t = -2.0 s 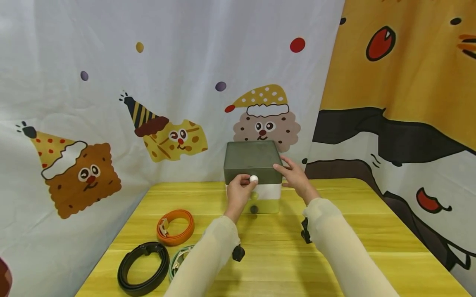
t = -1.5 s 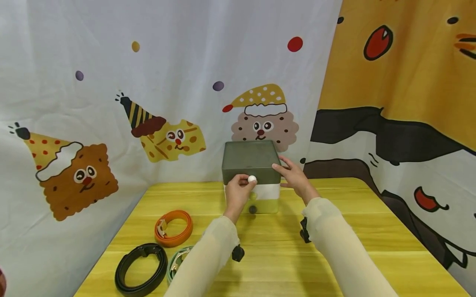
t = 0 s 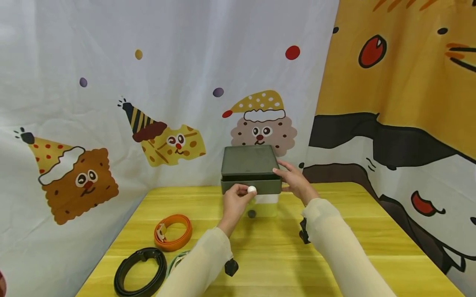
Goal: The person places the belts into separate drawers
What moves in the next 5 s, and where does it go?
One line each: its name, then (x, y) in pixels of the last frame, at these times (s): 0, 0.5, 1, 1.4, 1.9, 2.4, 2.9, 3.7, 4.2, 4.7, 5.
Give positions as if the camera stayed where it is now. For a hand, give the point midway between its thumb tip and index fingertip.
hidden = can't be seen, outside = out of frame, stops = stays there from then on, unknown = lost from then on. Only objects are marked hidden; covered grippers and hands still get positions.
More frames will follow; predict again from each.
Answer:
dark green drawer with white knob: (251, 185) (252, 188) (252, 190) (252, 193) stops
left hand: (254, 191) (254, 197) (255, 203) (255, 207) (256, 211) (256, 214) (245, 208) (200, 187) (176, 192) (164, 206) (161, 216)

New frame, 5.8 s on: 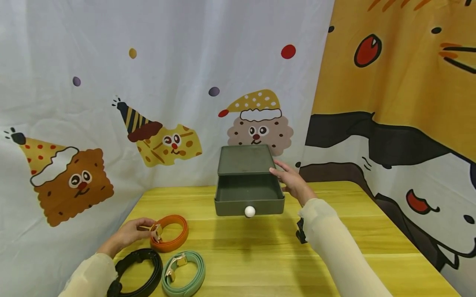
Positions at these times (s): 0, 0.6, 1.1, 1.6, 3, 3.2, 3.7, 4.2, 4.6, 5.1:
coiled orange belt: (169, 233) (169, 232) (170, 233) (172, 231) (175, 202) (177, 197) (181, 186) (187, 177) (196, 172) (213, 170)
left hand: (156, 231) (156, 236) (158, 237) (158, 243) (167, 214) (168, 208) (171, 197) (175, 188) (184, 184) (199, 181)

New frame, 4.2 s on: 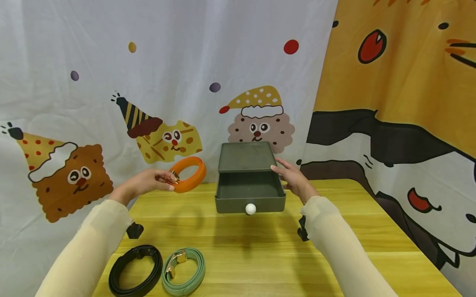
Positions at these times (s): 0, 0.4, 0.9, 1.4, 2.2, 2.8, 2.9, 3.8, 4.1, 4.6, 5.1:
coiled orange belt: (187, 174) (197, 169) (214, 167) (229, 168) (244, 176) (249, 182) (249, 183) (250, 186) stops
left hand: (176, 186) (184, 182) (200, 178) (215, 179) (229, 185) (234, 189) (235, 190) (237, 189) (238, 188) (239, 177) (237, 167)

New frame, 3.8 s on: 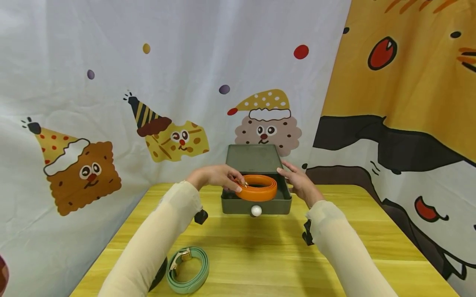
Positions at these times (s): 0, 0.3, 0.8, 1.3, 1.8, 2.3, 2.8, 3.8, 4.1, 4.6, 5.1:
left hand: (244, 190) (245, 189) (246, 178) (244, 168) (244, 171) (246, 179) (246, 192) (252, 213) (254, 213) (257, 213) (258, 212)

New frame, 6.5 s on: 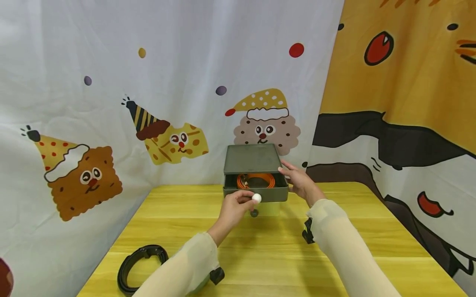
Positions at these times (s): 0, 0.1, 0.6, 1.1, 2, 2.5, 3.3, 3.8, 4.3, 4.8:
dark green drawer with white knob: (256, 191) (256, 190) (254, 187) (255, 185) (253, 181) stops
left hand: (258, 199) (258, 198) (256, 193) (256, 190) (255, 185) (255, 184) (251, 186) (250, 194) (251, 199) (254, 200)

